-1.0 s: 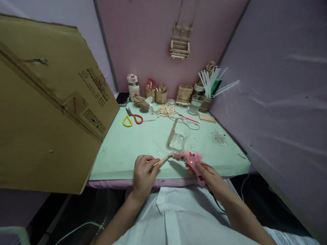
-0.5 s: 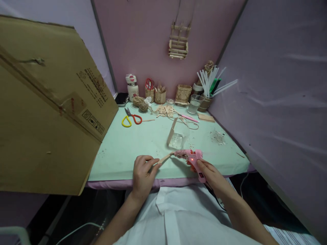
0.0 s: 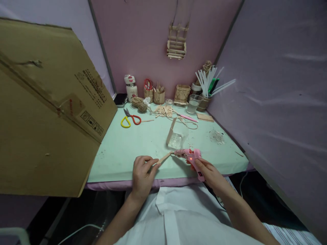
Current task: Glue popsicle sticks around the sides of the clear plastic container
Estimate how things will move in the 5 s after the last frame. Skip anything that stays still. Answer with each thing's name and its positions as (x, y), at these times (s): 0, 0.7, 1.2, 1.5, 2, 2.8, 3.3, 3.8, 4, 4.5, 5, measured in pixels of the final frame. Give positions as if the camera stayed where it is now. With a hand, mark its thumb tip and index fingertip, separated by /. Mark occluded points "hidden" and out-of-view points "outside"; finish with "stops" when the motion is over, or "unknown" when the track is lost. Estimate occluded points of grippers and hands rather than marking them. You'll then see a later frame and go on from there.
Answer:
pink hot glue gun: (193, 158) (209, 150) stops
wooden popsicle stick: (163, 159) (165, 158) (169, 158) (169, 156) (182, 151) (178, 147) (175, 144) stops
left hand: (158, 162)/(159, 161) (158, 160)/(159, 159) (165, 162)/(167, 159) (167, 162)/(171, 159) (165, 143)/(169, 116) (170, 151)/(174, 122) (170, 152)/(174, 127) stops
right hand: (193, 158)/(190, 167) (209, 151)/(214, 148) (169, 163)/(170, 165) (170, 159)/(171, 163) (193, 148)/(193, 152) (185, 141)/(186, 144) (180, 137)/(181, 140) (179, 137)/(180, 139) stops

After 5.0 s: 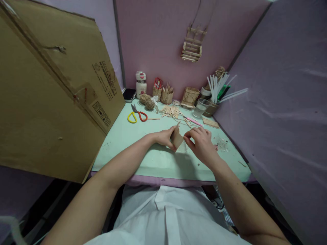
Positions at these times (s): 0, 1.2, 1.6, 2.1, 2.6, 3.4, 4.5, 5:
left hand: (174, 151)/(179, 127) (174, 151)/(180, 127) (179, 150)/(181, 122) (179, 150)/(182, 123) (178, 151)/(181, 122) (177, 151)/(181, 125) (170, 142)/(171, 127) unknown
right hand: (184, 136)/(185, 139) (184, 136)/(185, 139) (185, 136)/(185, 139) (185, 136)/(185, 138) (189, 147)/(199, 132) (185, 148)/(189, 135) (180, 146)/(194, 132) (174, 147)/(191, 130)

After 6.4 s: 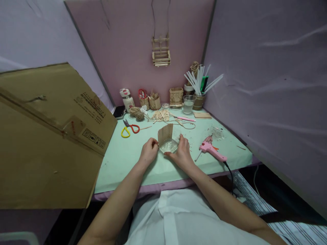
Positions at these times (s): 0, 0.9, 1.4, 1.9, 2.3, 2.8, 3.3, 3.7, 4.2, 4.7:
clear plastic container with sticks on its side: (169, 140) (169, 140) (168, 140) (168, 140) (169, 140) (169, 139) (170, 143) (167, 153) (168, 148) (177, 135)
left hand: (155, 145)/(158, 144) (158, 144)/(158, 147) (158, 143)/(159, 147) (158, 143)/(159, 148) (158, 143)/(159, 148) (159, 144)/(159, 147) (160, 142)/(158, 133) (163, 146)/(158, 131) (165, 147)/(158, 130) (166, 148)/(159, 134)
right hand: (165, 152)/(180, 133) (165, 152)/(179, 133) (165, 152)/(179, 134) (165, 152)/(179, 132) (165, 151)/(179, 133) (165, 151)/(179, 133) (173, 151)/(173, 137) (174, 160)/(170, 142) (174, 155)/(170, 141) (181, 141)/(179, 130)

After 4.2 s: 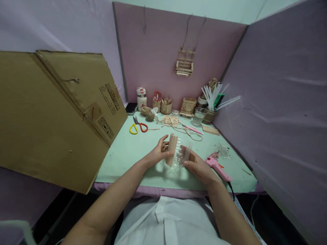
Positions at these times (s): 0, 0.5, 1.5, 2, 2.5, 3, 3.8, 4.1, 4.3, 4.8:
clear plastic container with sticks on its side: (178, 153) (187, 143) (169, 143) (157, 130) (159, 133) (172, 142) (176, 143) stops
left hand: (174, 152)/(168, 134) (175, 153)/(169, 137) (171, 149)/(159, 128) (162, 136)/(147, 125) (165, 139)/(152, 125) (175, 157)/(163, 128) (175, 158)/(164, 133) (160, 134)/(158, 132) (158, 133)/(157, 139) (159, 135)/(157, 142)
right hand: (182, 162)/(179, 147) (190, 149)/(189, 139) (176, 158)/(178, 141) unknown

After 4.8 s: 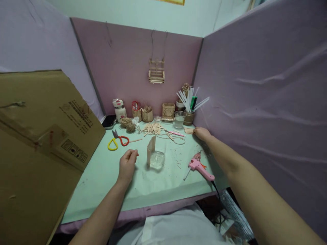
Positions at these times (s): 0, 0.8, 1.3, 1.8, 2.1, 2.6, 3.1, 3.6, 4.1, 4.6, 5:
pink hot glue gun: (199, 167) (199, 167) (199, 167) (199, 167) (199, 167) (198, 165) (188, 176) (168, 186) stops
wooden popsicle stick: hidden (190, 125) (162, 160) (147, 178) (145, 174) (146, 179) (146, 182) stops
left hand: (137, 150)/(137, 157) (137, 151)/(138, 155) (143, 159)/(143, 158) (143, 174)/(141, 174) (140, 176)/(139, 174) (141, 180)/(138, 177) (139, 185)/(138, 186) stops
right hand: (193, 135)/(194, 132) (190, 129)/(192, 128) (169, 164)/(167, 168) (152, 180)/(150, 186) (180, 166)/(181, 163) (196, 168)/(201, 167) (190, 180)/(183, 182) (172, 187)/(165, 192) (170, 187)/(164, 193) (169, 187)/(163, 194) (172, 185)/(167, 191)

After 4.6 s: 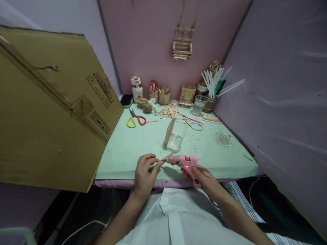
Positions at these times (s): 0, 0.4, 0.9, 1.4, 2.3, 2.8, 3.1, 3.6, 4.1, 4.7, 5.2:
pink hot glue gun: (189, 163) (190, 162) (191, 162) (194, 160) (209, 151) (216, 151) (219, 154) stops
wooden popsicle stick: (165, 159) (165, 159) (165, 159) (165, 158) (166, 158) (167, 157) (173, 157) (178, 151) (181, 146) (176, 144) (174, 143)
left hand: (159, 162)/(159, 161) (159, 162)/(159, 161) (159, 162)/(159, 161) (158, 162)/(158, 162) (158, 161)/(158, 161) (162, 159)/(162, 159) (170, 159)/(173, 158) (171, 151)/(164, 126) (166, 147)/(173, 124) (169, 150)/(174, 125) (170, 150)/(174, 126)
right hand: (190, 165)/(181, 170) (193, 164)/(184, 169) (193, 163)/(189, 175) (196, 161)/(192, 172) (208, 154)/(204, 159) (208, 150)/(211, 147) (174, 161)/(176, 164) (186, 151)/(187, 154) (189, 141)/(189, 144) (180, 137)/(180, 139) (178, 136)/(179, 138)

